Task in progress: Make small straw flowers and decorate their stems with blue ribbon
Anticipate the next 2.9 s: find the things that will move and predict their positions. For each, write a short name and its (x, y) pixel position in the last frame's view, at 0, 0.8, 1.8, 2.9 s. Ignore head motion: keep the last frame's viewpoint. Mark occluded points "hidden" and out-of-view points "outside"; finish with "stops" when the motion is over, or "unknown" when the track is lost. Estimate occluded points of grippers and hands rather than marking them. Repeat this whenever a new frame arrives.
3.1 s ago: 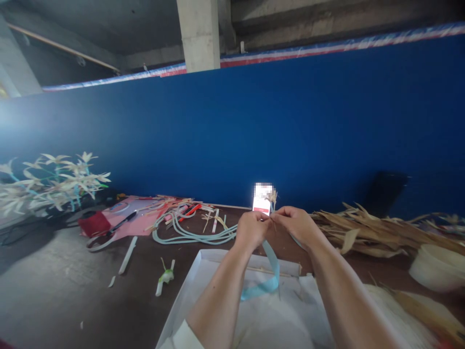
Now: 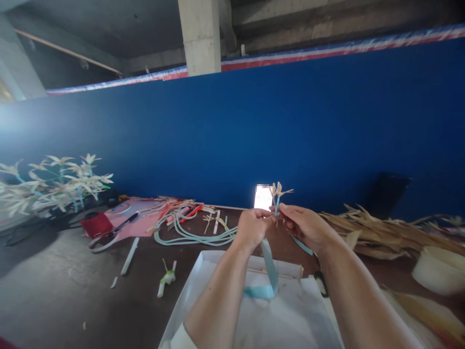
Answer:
light blue ribbon strip: (272, 276) (275, 272) (271, 278) (259, 277)

